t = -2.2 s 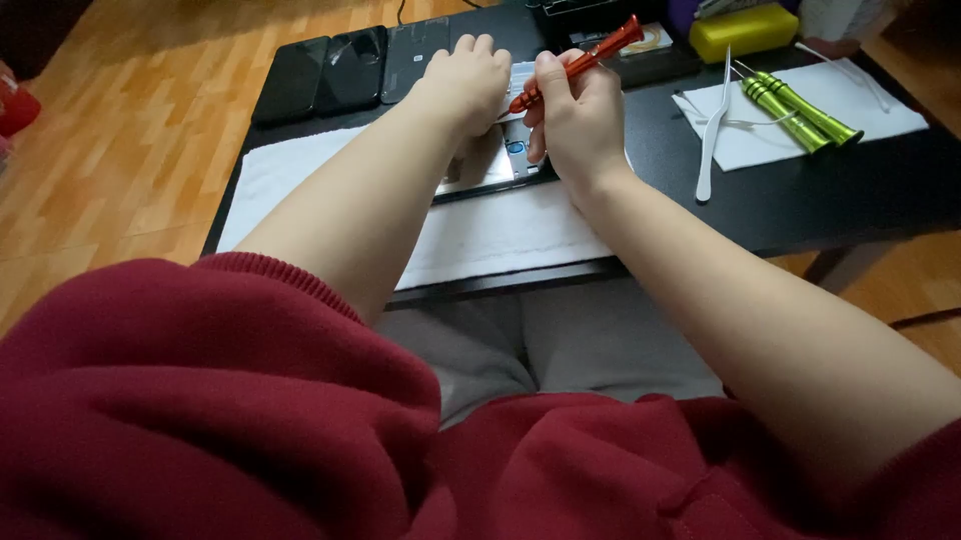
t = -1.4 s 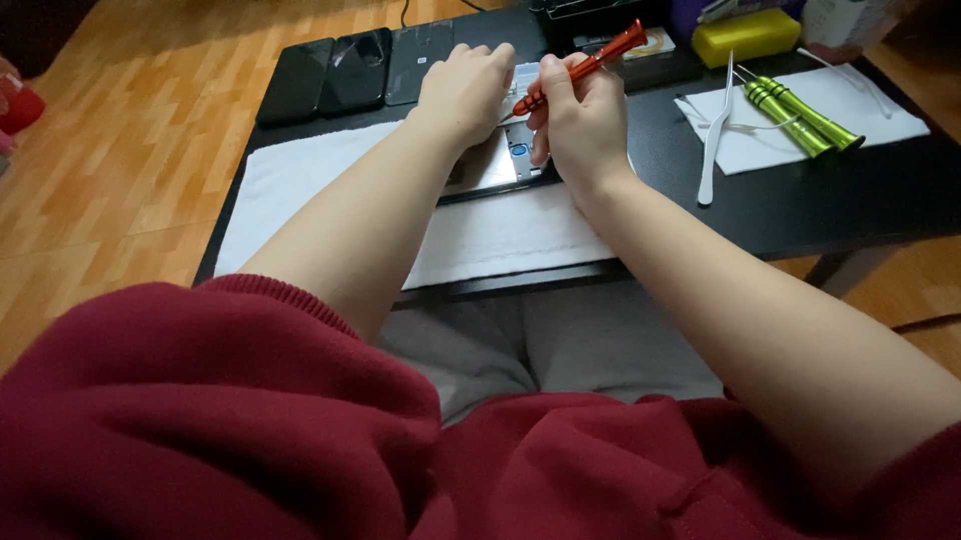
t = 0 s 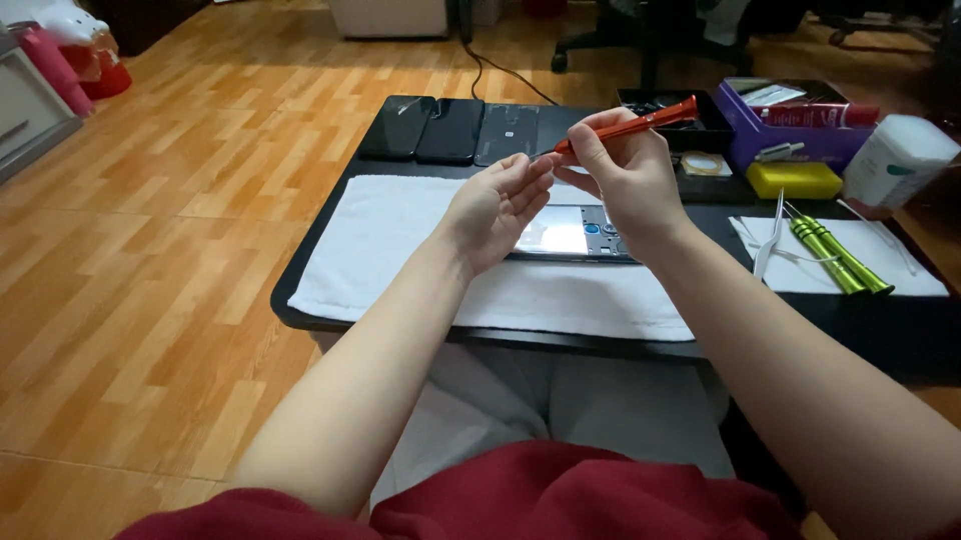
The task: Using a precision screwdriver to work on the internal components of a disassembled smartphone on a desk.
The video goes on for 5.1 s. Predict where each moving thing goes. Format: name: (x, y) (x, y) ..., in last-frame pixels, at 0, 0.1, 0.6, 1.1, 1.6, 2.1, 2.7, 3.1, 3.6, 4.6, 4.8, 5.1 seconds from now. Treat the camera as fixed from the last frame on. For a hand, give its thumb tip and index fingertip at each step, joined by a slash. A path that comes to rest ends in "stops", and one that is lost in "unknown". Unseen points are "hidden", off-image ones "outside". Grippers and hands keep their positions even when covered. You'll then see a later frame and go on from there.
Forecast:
red precision screwdriver: (623, 127) (620, 127) (609, 112) (551, 75) (507, 126) (501, 145) (491, 153) (483, 157) (475, 160) (471, 176) (476, 167) (485, 153)
left hand: (526, 154)/(537, 152) (524, 156)/(538, 154) (522, 157)/(528, 160) (494, 152)/(500, 160) (449, 210)/(489, 200) (453, 219)/(489, 210) (446, 230)/(484, 223) (446, 231)/(485, 224) (445, 232)/(484, 224) (451, 233)/(479, 228) (449, 234)/(479, 226) (451, 229)/(478, 216)
right hand: (577, 123)/(571, 122) (573, 127)/(568, 123) (559, 141)/(550, 128) (510, 118)/(510, 106) (486, 168)/(490, 157) (481, 185)/(480, 171) (475, 197)/(474, 183) (472, 199)/(468, 186) (462, 202)/(466, 191) (466, 214)/(465, 210) (470, 212)/(468, 207) (460, 194)/(484, 194)

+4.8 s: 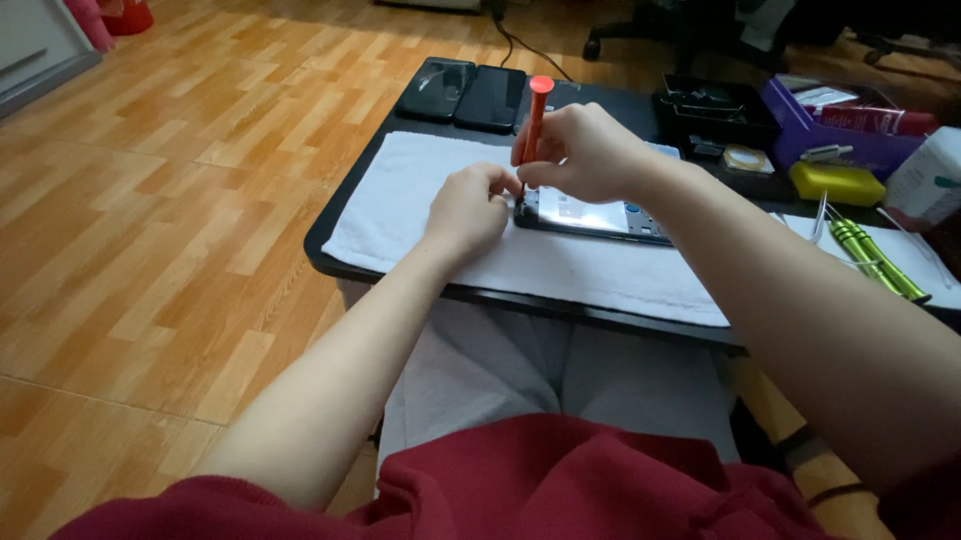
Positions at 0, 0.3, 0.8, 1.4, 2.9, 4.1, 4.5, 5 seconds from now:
red precision screwdriver: (533, 132) (541, 120) (537, 124) (537, 122) (557, 125) (547, 123) (543, 119) (534, 119)
left hand: (491, 200)/(520, 196) (493, 196)/(521, 186) (526, 192)/(522, 192) (536, 188)/(523, 186) (485, 176)/(512, 148) (505, 177)/(529, 152) (510, 176)/(529, 161) (528, 163)/(529, 163)
right hand: (520, 178)/(518, 173) (509, 159)/(534, 162) (495, 140)/(538, 172) (519, 143)/(529, 148) (522, 133)/(549, 164) (517, 144)/(541, 153) (524, 123)/(544, 162) (490, 127)/(552, 164)

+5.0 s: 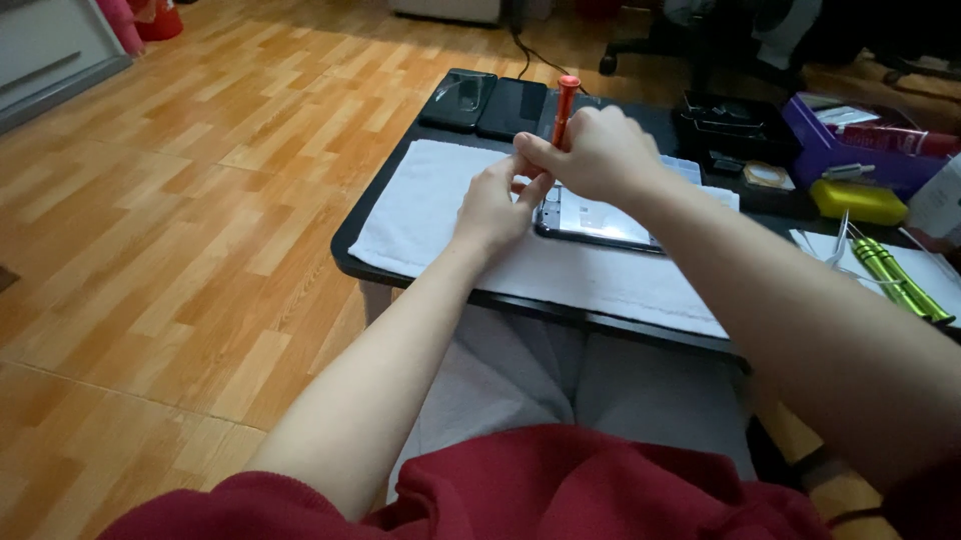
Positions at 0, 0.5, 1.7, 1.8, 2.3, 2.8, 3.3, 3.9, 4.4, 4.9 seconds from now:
left hand: (550, 174)/(551, 173) (510, 188)/(548, 158) (533, 183)/(555, 172) (543, 192)/(557, 166) (553, 185)/(552, 171) (549, 181)/(560, 173) (559, 191)/(554, 173) (570, 200)/(559, 188) (552, 180)/(556, 179) (542, 183)/(555, 176)
right hand: (515, 138)/(574, 175) (543, 149)/(575, 157) (539, 151)/(556, 161) (543, 154)/(562, 166) (539, 137)/(554, 177) (541, 159)/(551, 163) (542, 133)/(556, 160) (529, 148)/(552, 165) (530, 150)/(556, 165) (543, 158)/(571, 170)

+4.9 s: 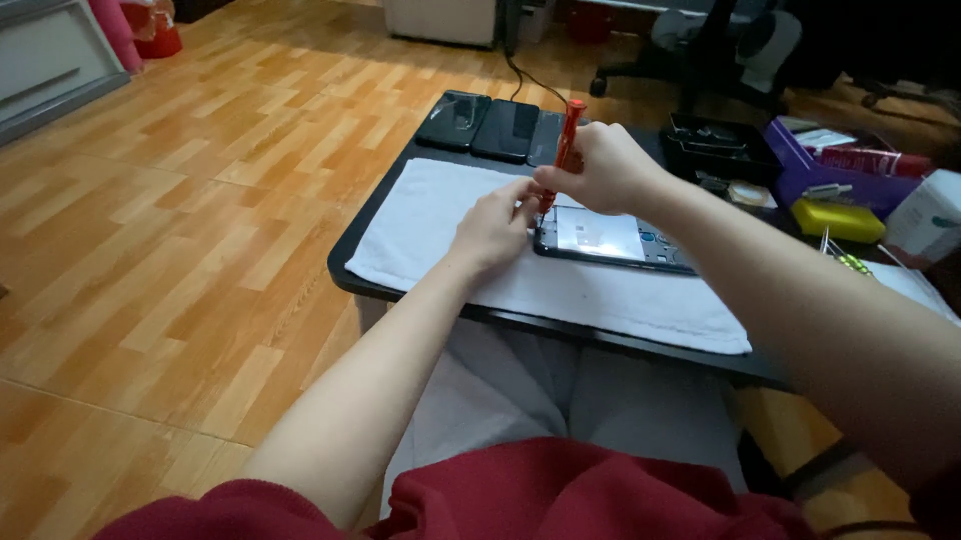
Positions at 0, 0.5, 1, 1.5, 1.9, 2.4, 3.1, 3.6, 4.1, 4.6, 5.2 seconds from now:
red precision screwdriver: (562, 154) (560, 158) (559, 157) (650, 165) (727, 212) (732, 213) (729, 213) stops
left hand: (533, 200)/(546, 193) (551, 208)/(554, 195) (547, 196)/(556, 197) (532, 199)/(545, 197) (625, 192)/(633, 188) (624, 197)/(637, 184) (616, 199)/(624, 187) (614, 208)/(631, 182) (621, 188)/(626, 185) (619, 169)/(620, 169) (562, 170)/(577, 168)
right hand: (534, 177)/(561, 188) (542, 165)/(558, 197) (528, 191)/(560, 188) (605, 155)/(618, 194) (699, 189)/(685, 227) (703, 188)/(696, 233) (699, 192)/(711, 241) (693, 192)/(705, 241) (692, 195)/(711, 242) (691, 197)/(714, 241) (691, 197)/(696, 232)

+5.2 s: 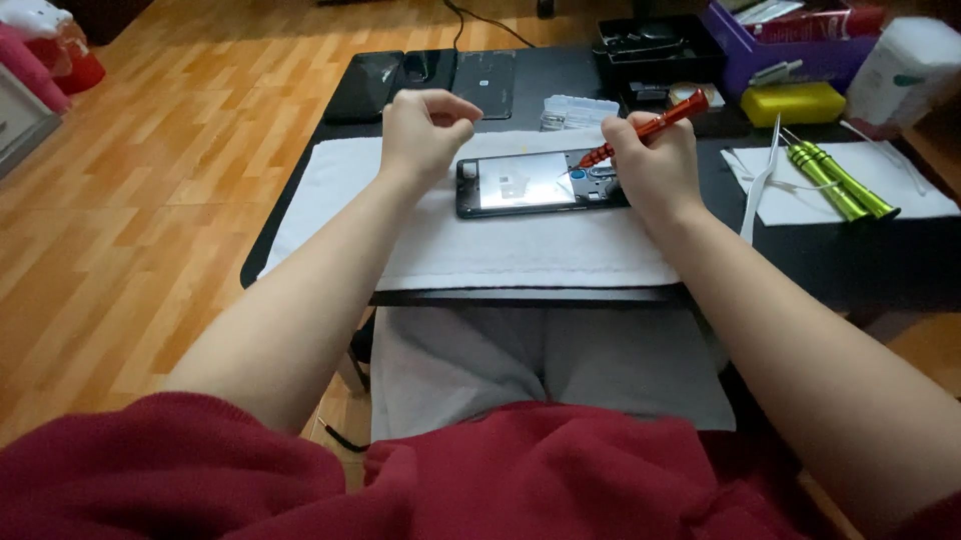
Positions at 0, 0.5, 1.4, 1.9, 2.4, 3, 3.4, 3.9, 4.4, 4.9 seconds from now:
red precision screwdriver: (641, 132) (640, 131) (577, 99) (539, 103) (535, 103) (489, 56) (462, 68) (452, 90) (458, 89) (468, 77)
left hand: (467, 123)/(483, 118) (459, 145)/(457, 127) (467, 150)/(466, 135) (461, 155)/(462, 132) (465, 158)/(463, 131) (465, 160)/(465, 134) (467, 167)/(470, 138) (460, 172)/(470, 150) (425, 164)/(458, 133) (439, 166)/(455, 136)
right hand: (608, 122)/(617, 160) (608, 126)/(610, 156) (533, 90)/(541, 105) (488, 105)/(491, 114) (487, 116)/(485, 113) (455, 98)/(467, 96) (449, 114)/(449, 103) (441, 134)/(446, 120) (445, 133)/(451, 120) (448, 115)/(456, 110)

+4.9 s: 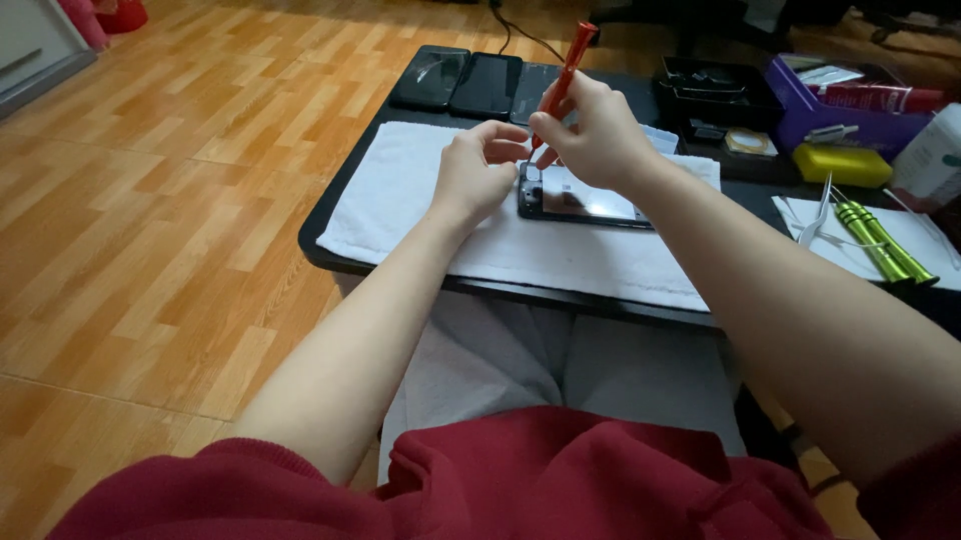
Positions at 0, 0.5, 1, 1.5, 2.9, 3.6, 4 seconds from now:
red precision screwdriver: (560, 89) (570, 80) (574, 79) (575, 76) (553, 89) (542, 97) (549, 102)
left hand: (507, 168)/(527, 142) (534, 172)/(534, 145) (533, 166)/(530, 139) (534, 160)/(527, 136) (509, 162)/(530, 142) (507, 165)/(534, 143) (518, 171)/(538, 148)
right hand: (532, 120)/(541, 117) (539, 108)/(548, 105) (539, 106)/(547, 103) (541, 102)/(547, 97) (532, 130)/(532, 112) (520, 136)/(526, 122) (512, 134)/(547, 139)

